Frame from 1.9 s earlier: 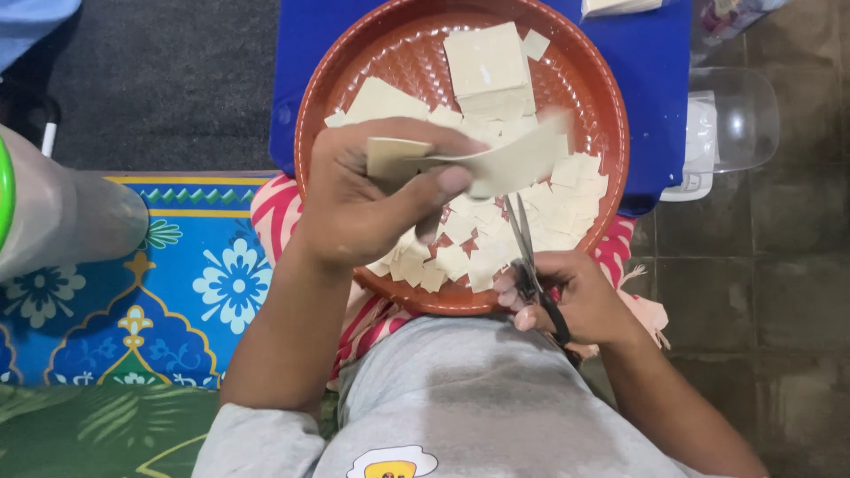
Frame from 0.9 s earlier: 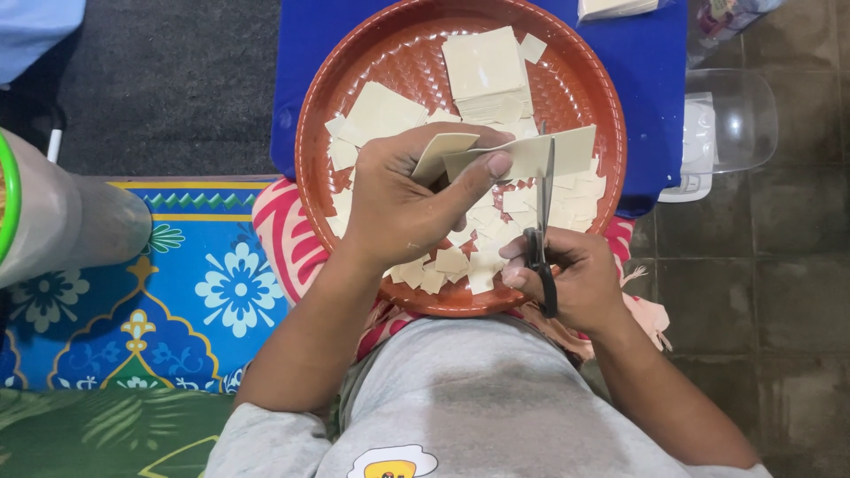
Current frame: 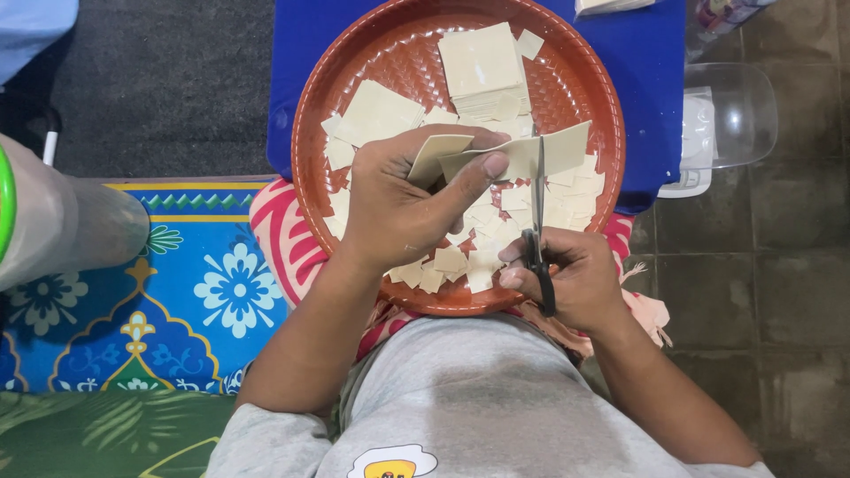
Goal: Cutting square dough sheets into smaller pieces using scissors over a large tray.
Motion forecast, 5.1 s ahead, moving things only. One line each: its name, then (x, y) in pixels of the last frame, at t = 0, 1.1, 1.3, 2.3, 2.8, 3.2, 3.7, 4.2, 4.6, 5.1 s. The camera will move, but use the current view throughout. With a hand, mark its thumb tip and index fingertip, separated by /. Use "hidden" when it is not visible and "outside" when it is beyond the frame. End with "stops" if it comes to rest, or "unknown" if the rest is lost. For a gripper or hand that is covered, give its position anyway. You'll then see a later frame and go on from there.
black-handled scissors: (537, 223) (546, 222) (607, 201) (542, 249) (540, 233) (537, 232) (535, 229) (575, 197) (603, 163) (649, 160)
pale dough strip: (515, 157) (502, 167) (522, 190) (518, 135) (538, 151) (534, 151) (528, 148) hidden hidden hidden
pale dough strip: (436, 155) (441, 162) (473, 181) (441, 128) (461, 141) (462, 142) (459, 141) (479, 146) (511, 202) (519, 171)
left hand: (496, 173)/(495, 146) (493, 178)/(501, 153) (510, 194)/(529, 174) (496, 143)/(498, 130) (514, 158)/(514, 148) (514, 157)/(515, 148) (514, 155)/(512, 148) (499, 140)/(508, 158) (491, 223)/(529, 152) (495, 176)/(511, 165)
right hand: (501, 282)/(509, 260) (510, 271)/(512, 257) (539, 241)/(545, 222) (515, 301)/(512, 276) (512, 287)/(516, 275) (507, 284)/(517, 279) (507, 284)/(516, 279) (529, 238)/(540, 241) (545, 207)/(557, 197) (564, 189)/(577, 188)

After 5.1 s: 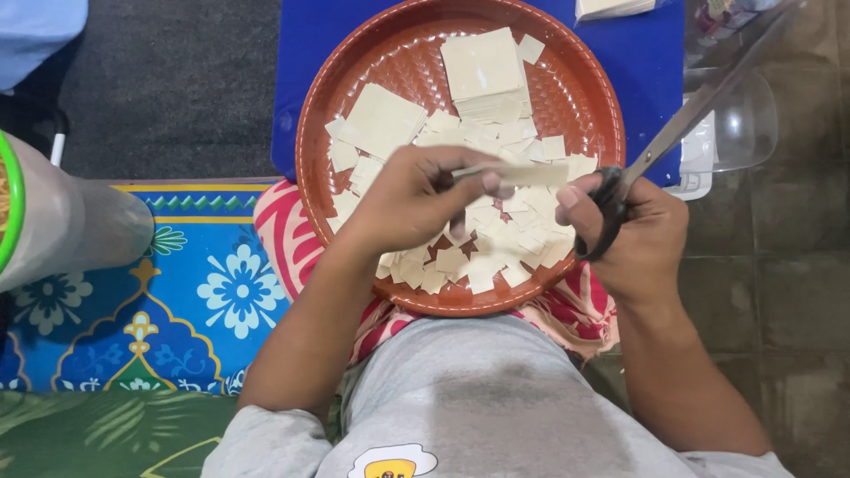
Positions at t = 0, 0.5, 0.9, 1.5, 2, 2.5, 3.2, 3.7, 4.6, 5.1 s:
black-handled scissors: (644, 162) (530, 256) (522, 249) (529, 231) (532, 225) (534, 220) (536, 219) (524, 225) stops
pale dough strip: (515, 174) (469, 163) (465, 145) (484, 125) (501, 134) (509, 136) (480, 108) (497, 131) (509, 142) (481, 136)
left hand: (492, 178)/(507, 168) (441, 183)/(451, 164) (472, 161)/(463, 139) (479, 146)/(477, 121) (493, 152)/(492, 128) (499, 159)/(499, 132) (471, 127)/(474, 98) (480, 145)/(481, 126) (493, 159)/(491, 137) (489, 155)/(488, 132)
right hand: (561, 191)/(574, 190) (507, 312)/(501, 271) (502, 318)/(498, 274) (502, 297)/(501, 265) (505, 285)/(505, 258) (507, 278)/(511, 264) (512, 273)/(516, 267) (504, 276)/(508, 273) (505, 280)/(508, 269) (505, 270)/(518, 275)

